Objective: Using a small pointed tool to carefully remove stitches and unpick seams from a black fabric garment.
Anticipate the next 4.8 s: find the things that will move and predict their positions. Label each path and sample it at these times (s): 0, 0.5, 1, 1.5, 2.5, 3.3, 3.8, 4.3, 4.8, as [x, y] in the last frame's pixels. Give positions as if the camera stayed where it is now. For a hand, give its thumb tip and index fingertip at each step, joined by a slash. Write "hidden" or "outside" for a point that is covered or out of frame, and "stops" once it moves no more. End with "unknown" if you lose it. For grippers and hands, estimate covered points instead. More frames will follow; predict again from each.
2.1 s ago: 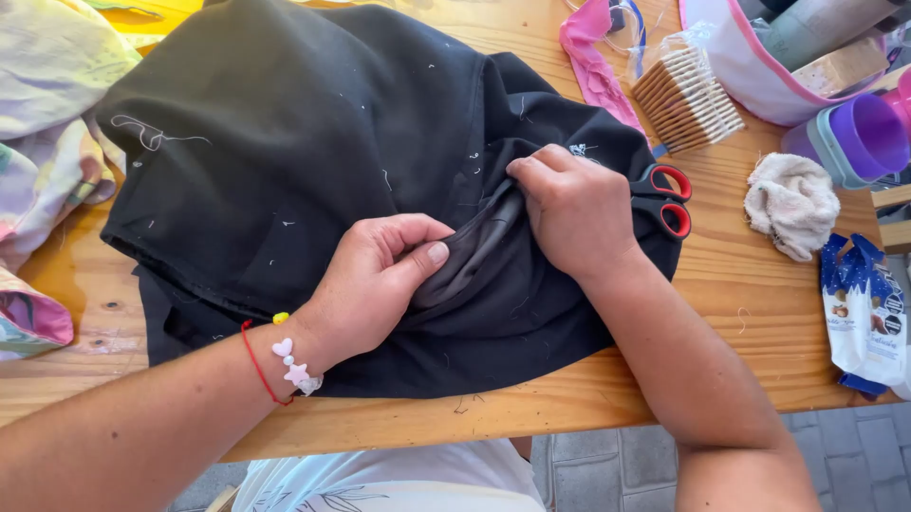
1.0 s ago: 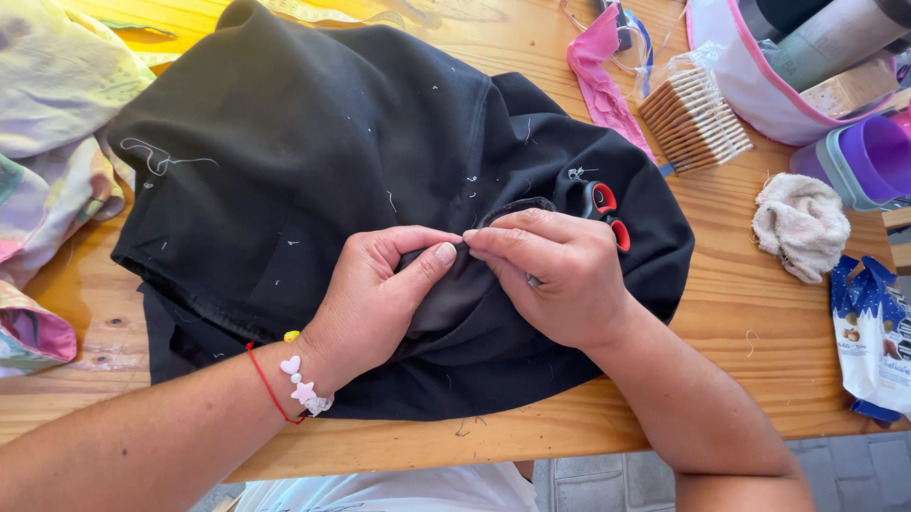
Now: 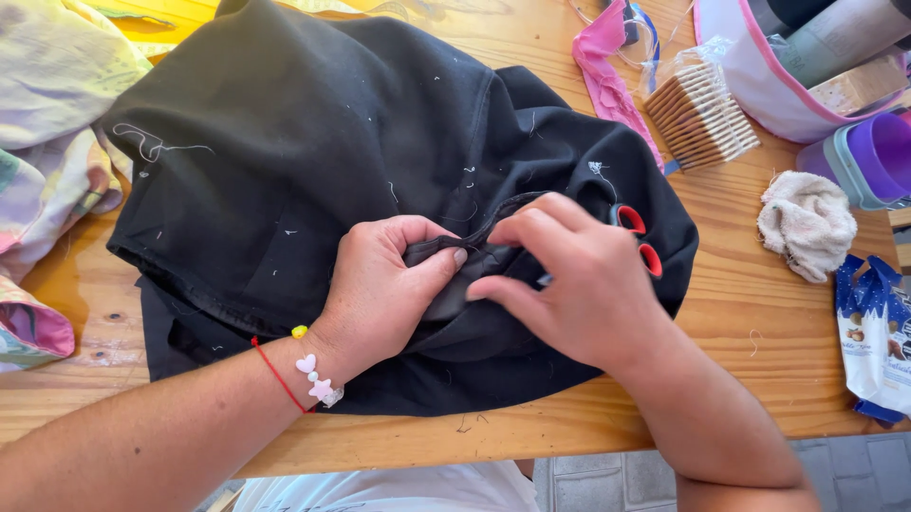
black fabric garment: [400, 216] [401, 215] [403, 213] [398, 204] [398, 212] [409, 210] [414, 208] [419, 209] [425, 220]
scissors with red and black handles: [622, 236] [610, 238] [595, 234] [595, 245] [567, 240] [577, 226] [621, 245] [589, 246] [589, 248]
left hand: [459, 251]/[467, 248] [462, 251]/[469, 253] [463, 253]/[471, 256] [412, 224]/[408, 248] [416, 262]/[457, 250] [404, 259]/[437, 237] [423, 243]/[422, 254] [431, 234]/[425, 250] [436, 253]/[445, 268]
right hand: [468, 283]/[501, 242] [474, 251]/[495, 255] [469, 238]/[479, 260] [488, 274]/[506, 297] [525, 214]/[520, 226] [534, 198]/[535, 213] [511, 202]/[507, 209] [459, 249]/[461, 239] [457, 251]/[459, 256]

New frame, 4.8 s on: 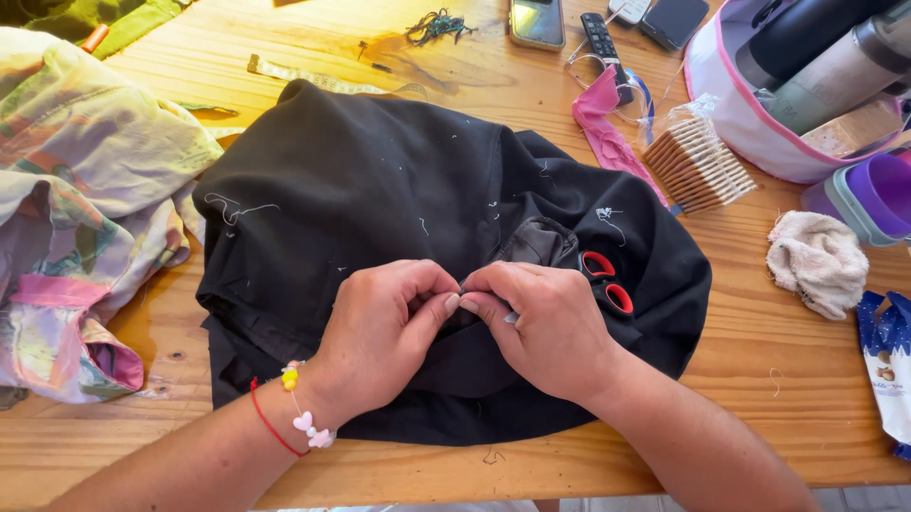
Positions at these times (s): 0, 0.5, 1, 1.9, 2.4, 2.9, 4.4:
scissors with red and black handles: [588, 286] [588, 288] [596, 294] [589, 299] [592, 297] [598, 299] [602, 303]
left hand: [450, 293]/[459, 306] [452, 309]/[457, 319] [457, 305]/[446, 326] [468, 309]/[440, 341] [456, 297]/[460, 319] [457, 294]/[466, 309] [456, 306]/[452, 330]
right hand: [468, 290]/[471, 295] [468, 300]/[472, 308] [481, 303]/[497, 314] [473, 310]/[486, 323] [481, 296]/[491, 315] [478, 289]/[492, 308] [486, 318]/[481, 314]

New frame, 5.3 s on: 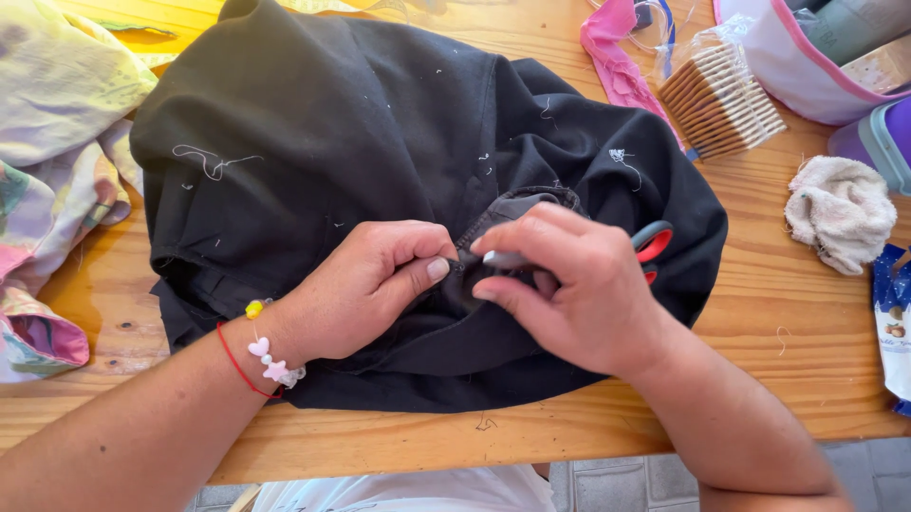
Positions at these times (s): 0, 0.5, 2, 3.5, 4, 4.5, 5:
scissors with red and black handles: [623, 255] [603, 262] [595, 257] [619, 260] [619, 257] [615, 257] [602, 261]
left hand: [450, 263]/[434, 289] [440, 262]/[441, 283] [446, 252]/[454, 277] [444, 268]/[445, 281] [445, 268]/[446, 287] [445, 273]/[441, 295] [456, 267]/[461, 282]
right hand: [475, 282]/[482, 251] [489, 263]/[487, 271] [476, 262]/[483, 272] [492, 262]/[498, 266] [485, 265]/[486, 263] [495, 263]/[484, 270] [450, 284]/[479, 261]

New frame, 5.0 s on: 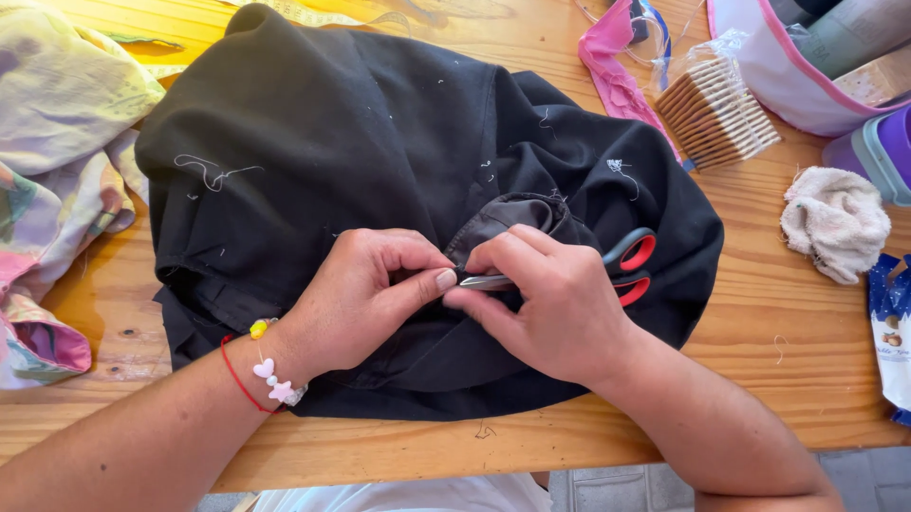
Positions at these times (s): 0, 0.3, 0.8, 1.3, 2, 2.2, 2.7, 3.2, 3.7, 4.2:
scissors with red and black handles: [598, 272] [594, 272] [589, 271] [601, 265] [590, 256] [590, 258] [595, 264] [631, 273] [629, 283] [633, 293]
left hand: [455, 276]/[460, 291] [451, 276]/[454, 290] [455, 271]/[457, 292] [448, 264]/[451, 283] [451, 270]/[440, 296] [452, 272]/[439, 295] [452, 274]/[444, 297] [447, 260]/[439, 282] [450, 263]/[448, 280] [450, 263]/[448, 280]
right hand: [449, 293]/[478, 270] [487, 278]/[480, 275] [483, 274]/[484, 279] [477, 286]/[476, 263] [489, 266]/[472, 268] [486, 263]/[471, 263] [475, 260]/[490, 269] [502, 256]/[501, 275] [496, 256]/[499, 272] [498, 261]/[483, 250]

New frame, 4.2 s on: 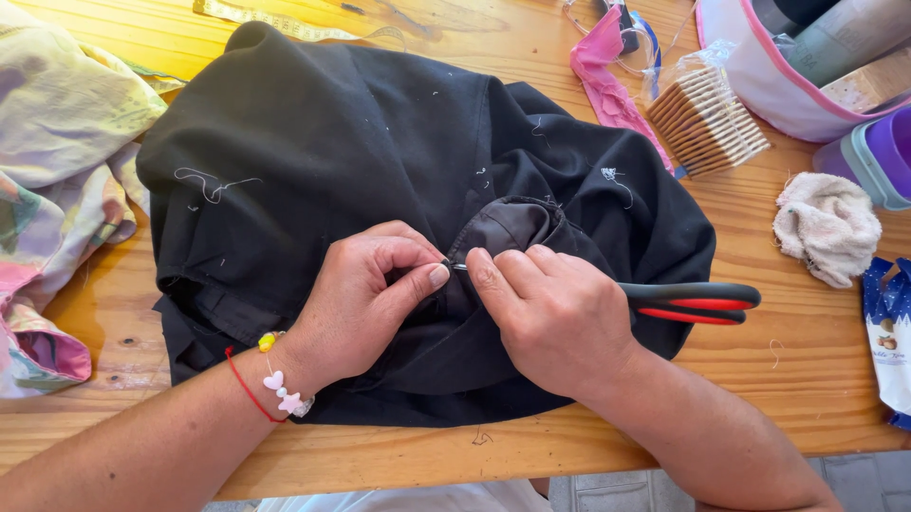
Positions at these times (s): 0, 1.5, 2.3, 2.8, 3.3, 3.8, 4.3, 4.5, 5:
black fabric garment: [421, 228] [376, 238] [284, 268] [413, 244] stops
scissors with red and black handles: [623, 294] [650, 207] [542, 213] [509, 265] [511, 264] [573, 290] [607, 265] [579, 283] [604, 266]
left hand: [445, 268]/[443, 285] [413, 301]/[419, 299] [319, 316]/[355, 311] [389, 300]/[439, 293] [424, 282]/[428, 298] stops
right hand: [492, 265]/[477, 254] [573, 183]/[551, 186] [483, 208]/[466, 199] [462, 278]/[468, 289] [463, 266]/[470, 276] [445, 276]/[438, 271] [516, 238]/[482, 225] [454, 281]/[444, 271] [506, 240]/[493, 233]

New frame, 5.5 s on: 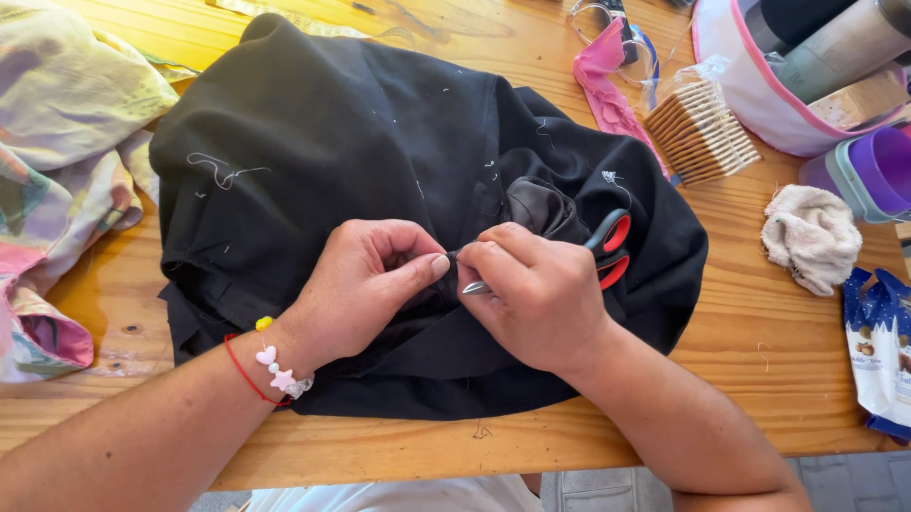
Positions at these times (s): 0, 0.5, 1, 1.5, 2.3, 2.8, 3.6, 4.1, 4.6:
black fabric garment: [430, 222] [432, 224] [424, 218] [419, 216] [421, 212] [418, 208] [405, 207] [398, 220] [398, 218]
scissors with red and black handles: [581, 259] [591, 269] [588, 235] [591, 249] [583, 242] [575, 219] [650, 214] [610, 224] [610, 221]
left hand: [439, 263]/[450, 273] [444, 261]/[447, 278] [433, 250]/[415, 275] [420, 252]/[416, 258] [421, 245]/[439, 245] [333, 166]/[333, 163] [457, 259]/[467, 275] [428, 259]/[447, 258] [439, 241]/[451, 245]
right hand: [465, 254]/[468, 264] [479, 272]/[449, 246] [490, 251]/[493, 258] [488, 278]/[482, 283] [472, 248]/[471, 235] [539, 220]/[541, 218] [525, 207]/[528, 200] [504, 211]/[508, 206] [500, 213]/[503, 205]

